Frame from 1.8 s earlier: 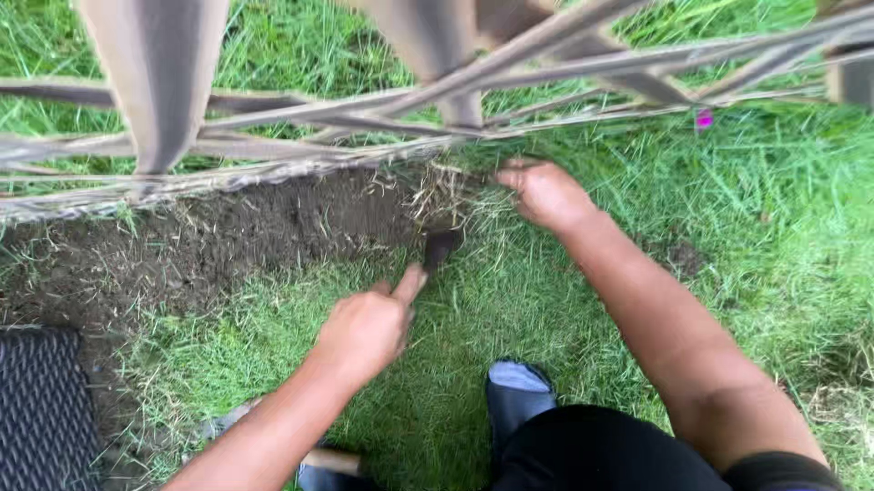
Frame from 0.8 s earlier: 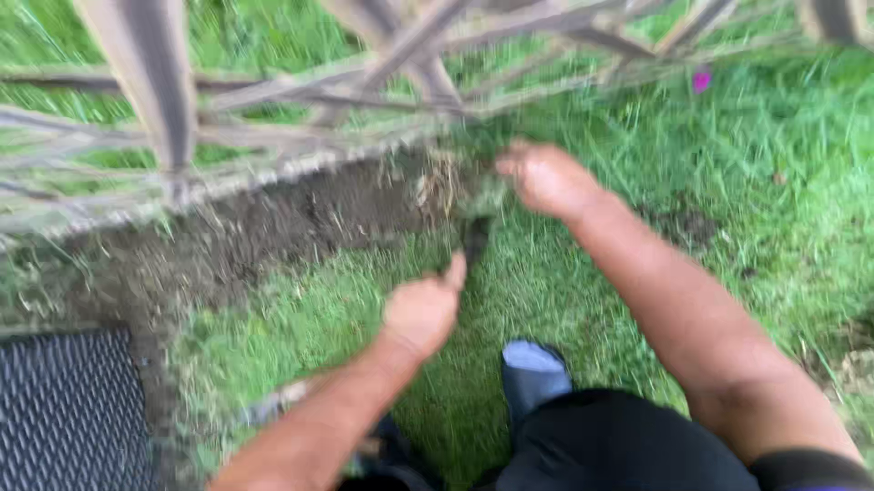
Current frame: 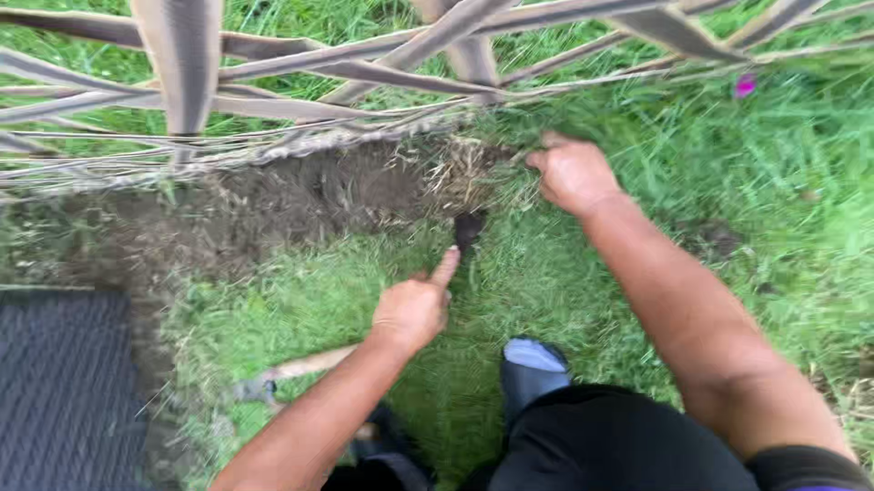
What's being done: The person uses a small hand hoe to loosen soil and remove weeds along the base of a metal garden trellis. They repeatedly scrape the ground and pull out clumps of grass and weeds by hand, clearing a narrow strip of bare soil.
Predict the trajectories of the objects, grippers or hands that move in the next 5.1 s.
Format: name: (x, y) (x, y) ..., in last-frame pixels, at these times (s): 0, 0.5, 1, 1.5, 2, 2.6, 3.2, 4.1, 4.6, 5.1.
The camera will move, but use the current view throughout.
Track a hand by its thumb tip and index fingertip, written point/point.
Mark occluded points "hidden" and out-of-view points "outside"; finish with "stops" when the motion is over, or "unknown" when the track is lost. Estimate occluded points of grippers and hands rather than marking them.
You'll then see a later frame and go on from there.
wooden-handled weeding blade: (456, 254) (494, 262) (532, 224) (490, 302) (501, 292) (461, 290) (372, 302) (392, 175) (374, 200) (374, 239)
clump of grass with dry roots: (464, 169) (464, 169) (464, 169) (464, 169) (464, 169) (456, 199) (456, 183) (484, 165) (493, 150) (480, 192)
left hand: (434, 304)/(446, 249) (457, 295)/(487, 244) (479, 299)/(512, 249) (451, 339)/(492, 277) (477, 350)/(490, 305) (437, 328)/(450, 284) (359, 338)/(357, 303) (359, 216)/(396, 168) (331, 248)/(374, 197) (371, 272)/(382, 223)
right hand: (556, 179)/(534, 165) (554, 176)/(527, 160) (562, 163)/(527, 161) (562, 169)/(531, 153) (482, 230)/(446, 183) (494, 199)/(504, 190) (488, 187)/(502, 184) (516, 196)/(516, 184) (533, 141)/(555, 135) (514, 224)/(504, 159)

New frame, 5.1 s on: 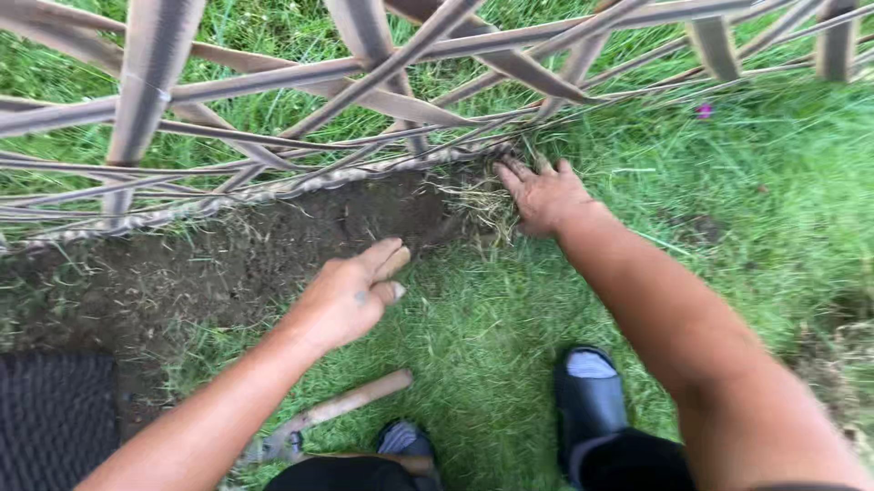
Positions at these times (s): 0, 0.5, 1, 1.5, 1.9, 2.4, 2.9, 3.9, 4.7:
wooden-handled weeding blade: (402, 252) (388, 287) (445, 257) (618, 267) (635, 262) (475, 315) (430, 290) (401, 329) (438, 267)
clump of grass with dry roots: (483, 202) (470, 212) (565, 148) outside hidden hidden hidden hidden hidden
clump of grass with soil: hidden hidden hidden hidden hidden hidden (461, 210) (537, 214) (532, 160)
left hand: (402, 286)/(407, 235) (379, 308)/(386, 289) (435, 300)/(425, 251) (571, 311)/(586, 255) (589, 311)/(606, 256) (436, 370)/(465, 304) (411, 333)/(420, 296) (399, 367)/(394, 315) (413, 339)/(431, 278)
right hand: (520, 228)/(501, 170) (495, 230)/(504, 219) (580, 182)/(602, 172) outside outside (709, 262)/(705, 227) (468, 249)/(453, 228) (550, 165)/(556, 187) (518, 176)/(519, 171)

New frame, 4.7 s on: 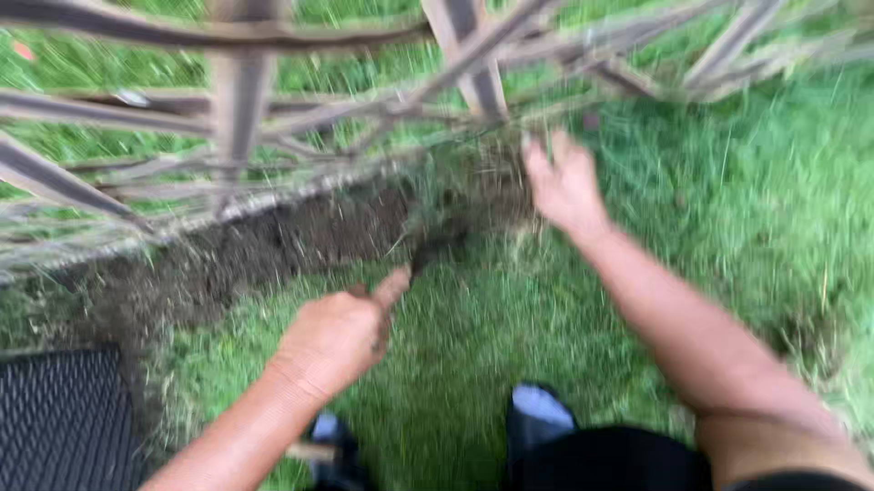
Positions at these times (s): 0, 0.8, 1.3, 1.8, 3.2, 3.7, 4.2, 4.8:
wooden-handled weeding blade: (412, 267) (455, 291) (591, 302) (475, 305) (391, 283) (439, 258) (459, 272) (469, 269)
clump of grass with soil: (526, 170) (855, 292) outside hidden hidden hidden hidden hidden
left hand: (379, 335)/(405, 278) (424, 348)/(439, 300) (549, 349)/(587, 297) (421, 376)/(446, 313) (382, 317)/(387, 275) (418, 299)/(431, 264) (413, 330)/(449, 277) (429, 337)/(457, 278)
right hand: (509, 185)/(513, 180) outside outside (651, 267)/(647, 209) (473, 243)/(498, 245) (500, 249)/(463, 222) (494, 211)/(515, 154) (518, 201)/(524, 194)

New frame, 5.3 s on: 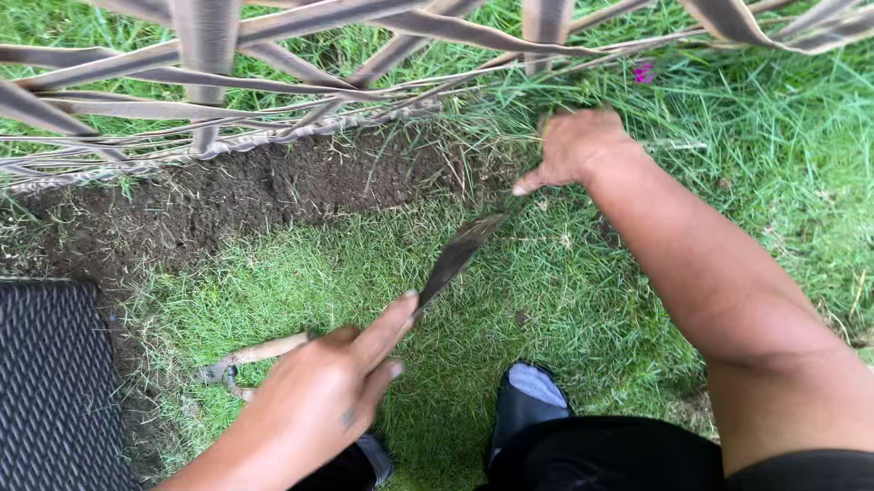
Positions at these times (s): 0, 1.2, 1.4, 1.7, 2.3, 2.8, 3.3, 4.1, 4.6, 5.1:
wooden-handled weeding blade: (421, 299) (514, 243) (517, 279) (450, 340) (510, 272) (515, 250) (466, 290) (493, 238) (468, 243) (294, 248)
left hand: (405, 361)/(423, 291) (495, 312)/(502, 253) (501, 352)/(498, 288) (417, 407)/(441, 334) (484, 323)/(490, 274) (497, 296)/(513, 247) (440, 363)/(449, 310) (474, 283)/(481, 243) (452, 303)/(471, 246) (266, 305)/(294, 247)
right hand: (526, 185)/(560, 143) (558, 155)/(562, 149) (557, 161)/(566, 152) (552, 158)/(563, 144) (542, 184)/(554, 118) (561, 152)/(557, 149) (559, 166)/(568, 145) (504, 196)/(467, 174) (506, 167)/(520, 157) (550, 181)/(554, 124)

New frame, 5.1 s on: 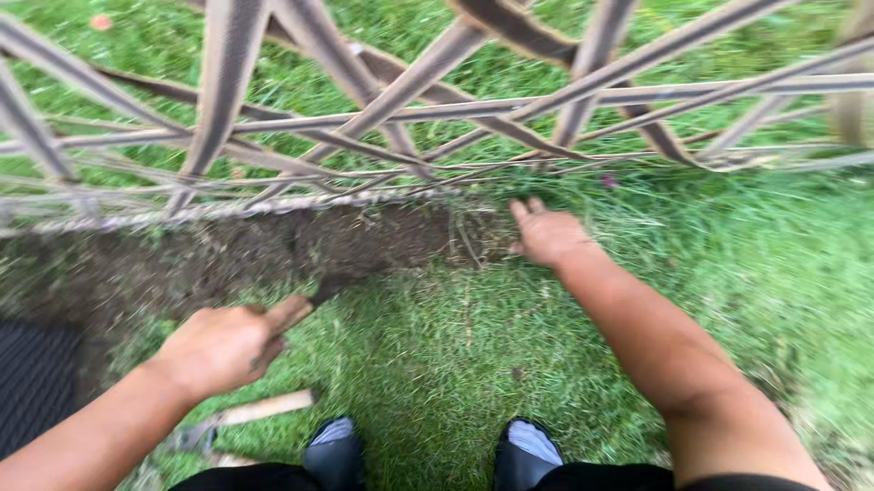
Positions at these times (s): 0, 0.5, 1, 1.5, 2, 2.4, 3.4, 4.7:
wooden-handled weeding blade: (314, 297) (414, 270) (415, 242) (419, 245) (413, 275) (410, 257) (413, 258) (339, 247)
tuft of pale grass and roots: hidden hidden (499, 210) (483, 228) (482, 237) (501, 218) (509, 227) (487, 226)
left hand: (285, 350)/(313, 297) (377, 301)/(398, 272) (386, 274)/(404, 251) (386, 266)/(395, 261) (383, 283)/(393, 279) (387, 278)/(396, 270) (387, 283)/(400, 269) (308, 289)/(334, 245)
right hand: (520, 248)/(520, 205) (511, 237)/(521, 223) (506, 237)/(514, 229) (474, 260)/(491, 260) (480, 253)/(502, 246) (469, 246)/(509, 236) (485, 245)/(491, 250) (443, 229)/(490, 221)

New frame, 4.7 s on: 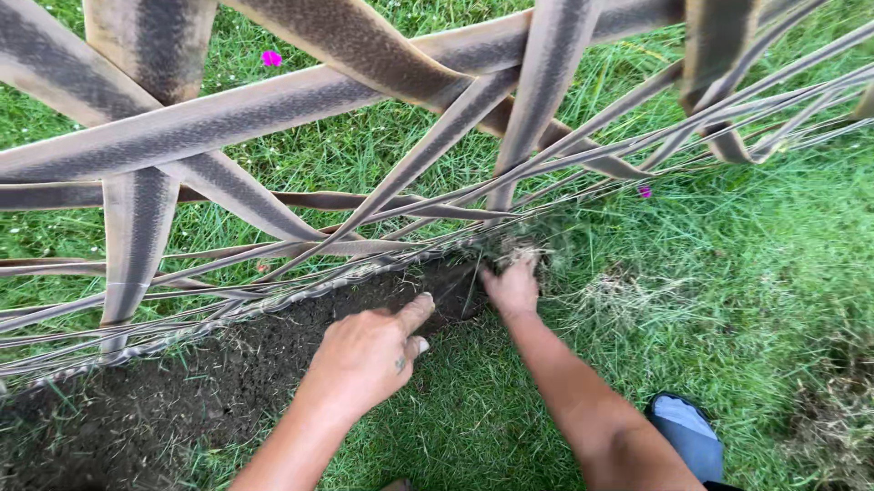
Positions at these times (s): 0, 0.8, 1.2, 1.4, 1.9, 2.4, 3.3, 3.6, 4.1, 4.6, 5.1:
wooden-handled weeding blade: (437, 300) (445, 299) (474, 248) (472, 302) (473, 273) (414, 295) (381, 310) (381, 317) (376, 322) (380, 321) (403, 289)
tuft of pale grass and roots: (520, 254) (534, 265) (523, 264) (535, 282) (540, 259) (490, 252) (442, 270) (460, 260) (451, 312) (449, 260) (440, 330)
left hand: (421, 348)/(429, 300) (425, 327)/(438, 296) (462, 289)/(481, 261) (432, 335)/(456, 307) (451, 308)/(470, 273) (393, 339)/(409, 299) (353, 348)/(374, 314) (354, 360)/(374, 321) (349, 364)/(368, 323) (352, 362)/(375, 325) (389, 339)/(398, 291)
right hand: (481, 266)/(520, 249) (514, 277)/(507, 267) (512, 294)/(505, 289) (522, 308)/(516, 305) (517, 289)/(540, 279) (498, 262)/(504, 255) (449, 287)/(466, 246) (464, 274)/(476, 277) (454, 316)/(456, 301) (449, 272)/(470, 261) (462, 335)/(462, 329)

